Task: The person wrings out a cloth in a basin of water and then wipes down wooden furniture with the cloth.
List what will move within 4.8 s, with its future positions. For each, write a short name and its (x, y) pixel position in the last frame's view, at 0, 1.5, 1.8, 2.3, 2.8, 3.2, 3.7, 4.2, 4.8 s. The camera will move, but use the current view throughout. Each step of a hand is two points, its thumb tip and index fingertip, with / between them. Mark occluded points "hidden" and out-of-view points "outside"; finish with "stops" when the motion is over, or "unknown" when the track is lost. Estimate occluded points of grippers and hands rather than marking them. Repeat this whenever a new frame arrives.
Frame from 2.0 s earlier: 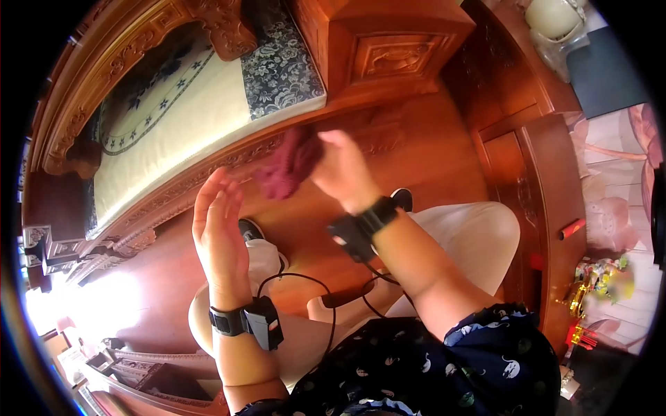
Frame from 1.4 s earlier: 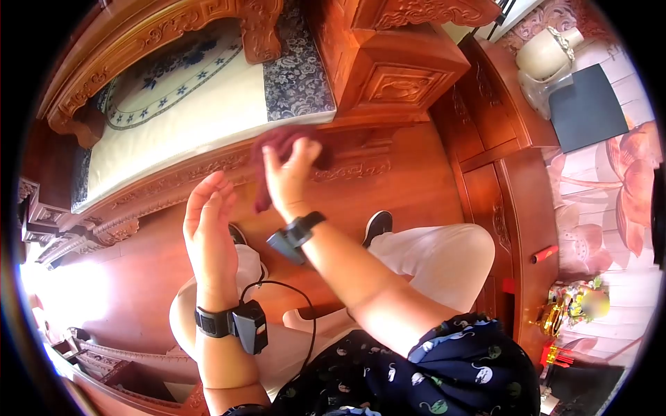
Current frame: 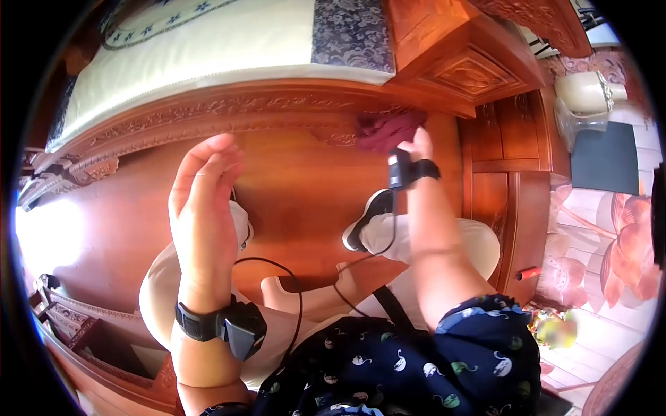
maroon cloth: (388, 129) (372, 128) (404, 121) (332, 134) (384, 126) (302, 138) (381, 132) (328, 122) (234, 123)
left hand: (211, 156)/(222, 138) (269, 158)/(280, 148) (291, 162)/(307, 159) (321, 146)/(331, 144) (274, 168)/(287, 161) (274, 163)/(287, 156) (288, 164)/(303, 160) (260, 194)/(276, 188) (247, 184)/(264, 176)
right hand: (400, 125)/(396, 113) (399, 111)/(406, 119) (423, 116)/(428, 122) (362, 117)/(359, 114) (379, 133)/(385, 128) (273, 140)/(273, 133) (386, 141)/(386, 126) (317, 129)/(321, 123) (238, 136)/(241, 127)

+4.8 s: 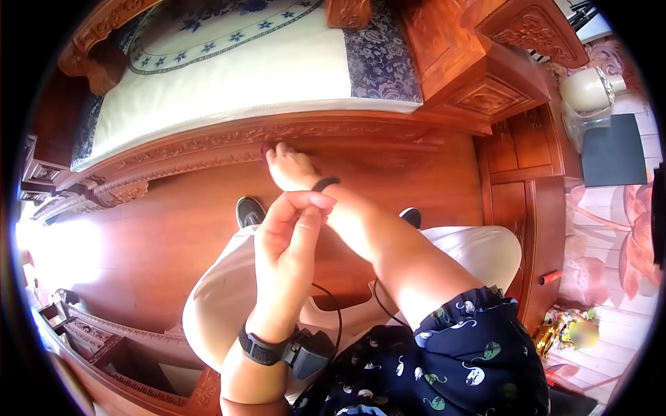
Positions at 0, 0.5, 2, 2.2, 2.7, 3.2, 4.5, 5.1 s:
maroon cloth: (271, 151) (342, 151) (393, 196) (424, 191) (442, 161) (420, 158) (417, 172) (435, 159)
left hand: (314, 208)/(328, 201) (354, 208)/(367, 204) (410, 195)/(419, 195) (418, 176)/(425, 174) (447, 156)/(465, 133) (449, 151)/(468, 124) stops
right hand: (276, 163)/(277, 154) (355, 158)/(343, 148) (414, 178)/(405, 175) (450, 181)/(444, 175) (452, 154)/(457, 154) (420, 158)/(426, 153) (409, 162)/(417, 161) (433, 152)/(438, 155)

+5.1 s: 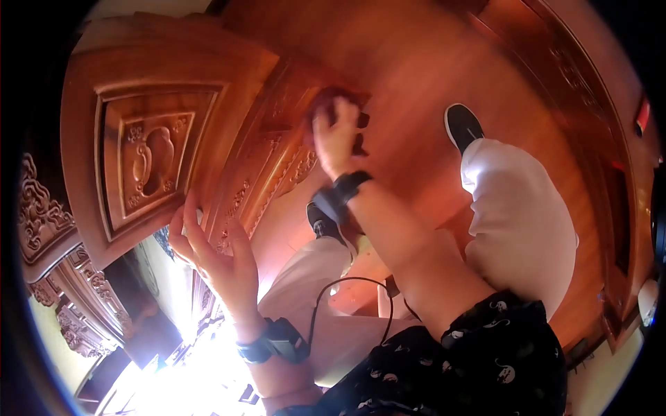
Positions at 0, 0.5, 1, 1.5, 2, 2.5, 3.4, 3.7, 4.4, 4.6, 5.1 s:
maroon cloth: (333, 110) (324, 124) (309, 164) (310, 209) (307, 153) (384, 68) (354, 117) (342, 123) (355, 122) (337, 128) (360, 134)
left hand: (229, 224)/(192, 193) (225, 223)/(193, 194) (208, 238)/(177, 216) (313, 220)/(276, 168) (279, 147)/(254, 133) (215, 164)/(179, 129) (162, 211)/(148, 216) (163, 209)/(152, 210) stops
right hand: (318, 111)/(333, 99) (309, 132)/(312, 121) (271, 182)/(279, 181) (298, 196)/(275, 193) (345, 147)/(327, 126) (385, 83)/(392, 60) (357, 106)/(367, 104) (347, 105)/(357, 104) (366, 106)/(353, 114) (351, 108)/(353, 110) (369, 115)/(355, 122)

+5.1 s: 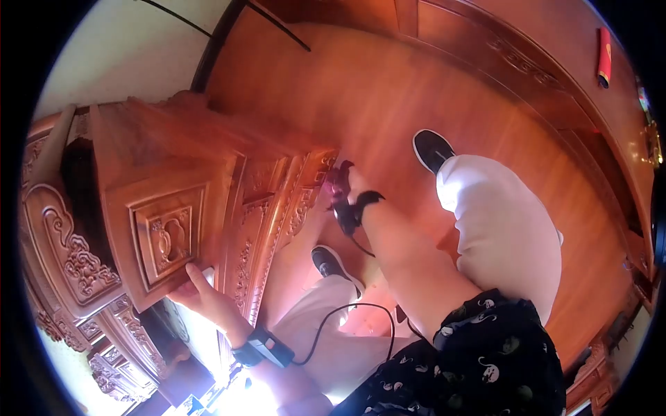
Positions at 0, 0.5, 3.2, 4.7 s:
maroon cloth: (338, 181) (337, 175) (295, 213) (299, 219)
left hand: (184, 266)/(176, 269) (183, 269)/(171, 270) (197, 281)/(175, 281) (223, 280)/(222, 274)
right hand: (342, 163)/(332, 172) (347, 159)/(344, 162) (299, 195)/(305, 194) (300, 210)/(309, 208)

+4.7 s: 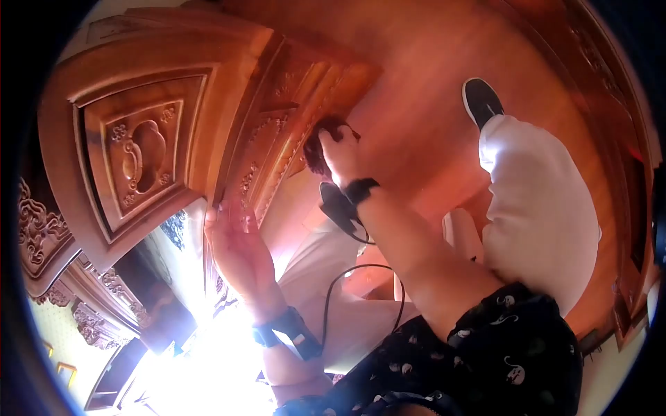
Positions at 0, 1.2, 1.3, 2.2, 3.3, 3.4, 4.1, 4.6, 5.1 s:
maroon cloth: (321, 145) (306, 182) (327, 160) (356, 130) (344, 143) (344, 143) (338, 146) (344, 142) (337, 149)
left hand: (218, 219)/(217, 210) (218, 215)/(216, 205) (216, 214)/(215, 205) (218, 211)/(217, 202) (212, 214)/(215, 206) (211, 215)/(215, 206) (221, 215)/(221, 199) (222, 210)/(219, 194) (220, 224)/(218, 203)
right hand: (325, 133)/(335, 133) (308, 165)/(307, 165) (329, 142)/(318, 147) (348, 152)/(343, 134) (351, 125)/(348, 133) (350, 122)/(347, 130) (344, 127)/(351, 125) (345, 123)/(341, 130) (339, 134)/(343, 131)

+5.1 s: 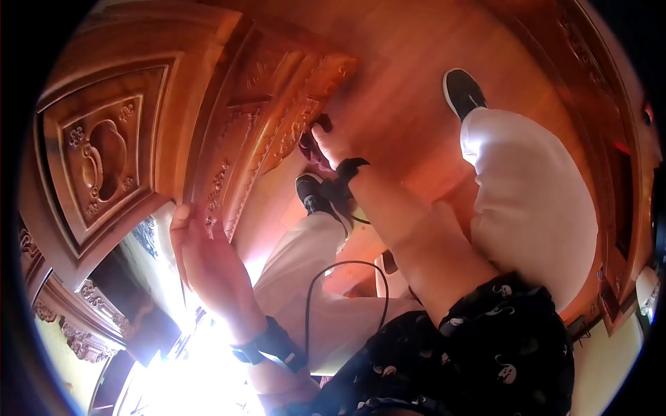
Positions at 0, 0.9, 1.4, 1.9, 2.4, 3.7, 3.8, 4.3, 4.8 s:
maroon cloth: (312, 142) (309, 150) (297, 165) (303, 151) (294, 175) (276, 174) (270, 175) (297, 160) (290, 169)
left hand: (188, 229)/(185, 206) (193, 239)/(187, 216) (193, 255)/(184, 231) (192, 238)/(189, 213) (186, 247)/(183, 219) (227, 241)/(227, 227) (242, 234)/(245, 225) (279, 195)/(278, 182) (262, 186)/(263, 170)
right hand: (315, 128)/(319, 124) (309, 134)/(308, 136) (296, 148)/(306, 140) (302, 136)/(312, 128) (293, 156)/(300, 152) (283, 197)/(270, 182) (276, 198)/(264, 182) (304, 181)/(290, 162) (297, 186)/(285, 168)

